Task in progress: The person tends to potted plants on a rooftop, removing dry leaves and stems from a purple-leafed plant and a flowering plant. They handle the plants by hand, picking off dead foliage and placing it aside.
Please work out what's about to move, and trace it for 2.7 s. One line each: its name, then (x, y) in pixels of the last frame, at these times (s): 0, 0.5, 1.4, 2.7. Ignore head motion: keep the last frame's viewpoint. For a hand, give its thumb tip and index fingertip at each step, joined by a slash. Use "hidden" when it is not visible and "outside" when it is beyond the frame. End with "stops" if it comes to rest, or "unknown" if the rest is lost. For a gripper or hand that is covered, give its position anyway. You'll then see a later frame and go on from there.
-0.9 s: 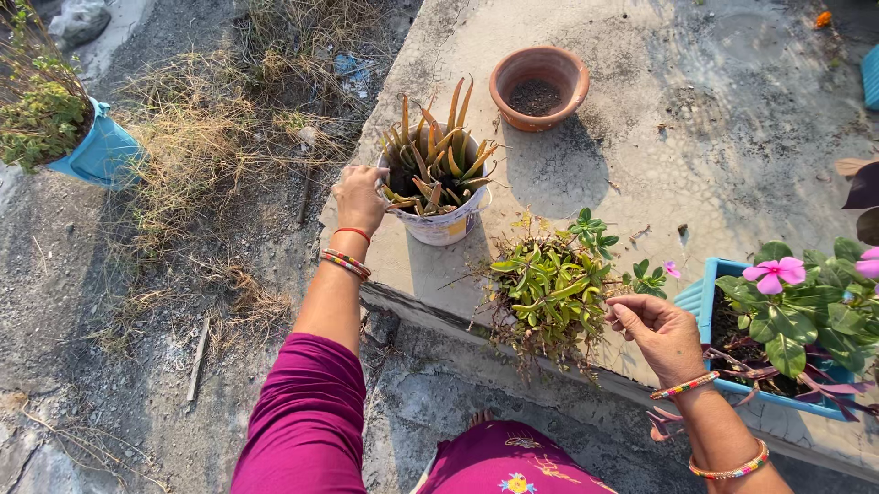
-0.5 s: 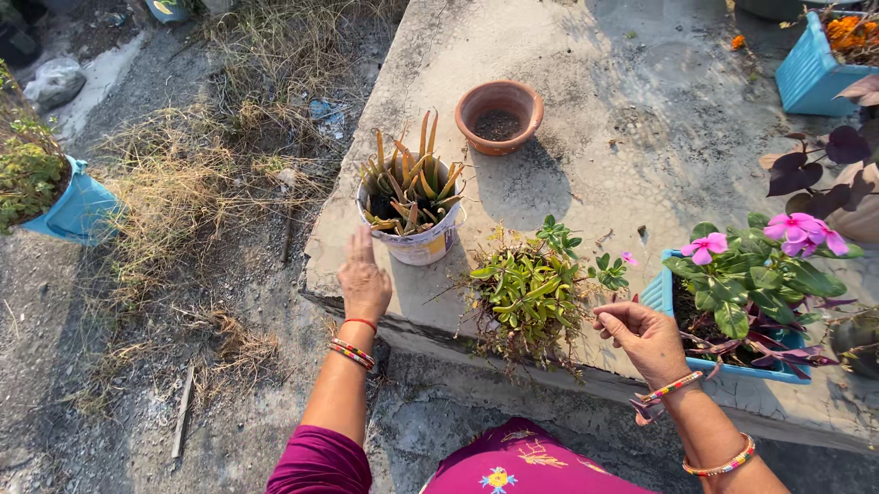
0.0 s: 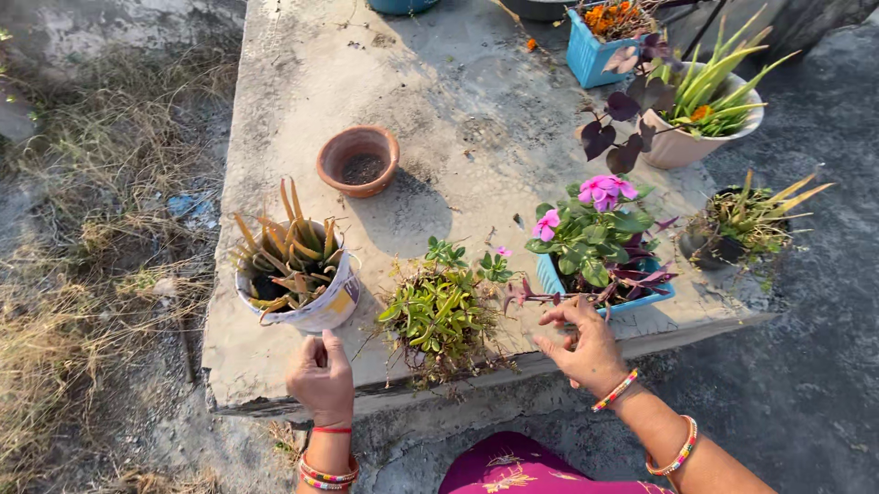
left hand: (329, 328)/(332, 338) (486, 326)/(485, 323) (635, 310)/(645, 303) (813, 307)/(841, 275)
right hand: (539, 338)/(542, 327) (593, 369)/(605, 339) (745, 440)/(754, 440) outside

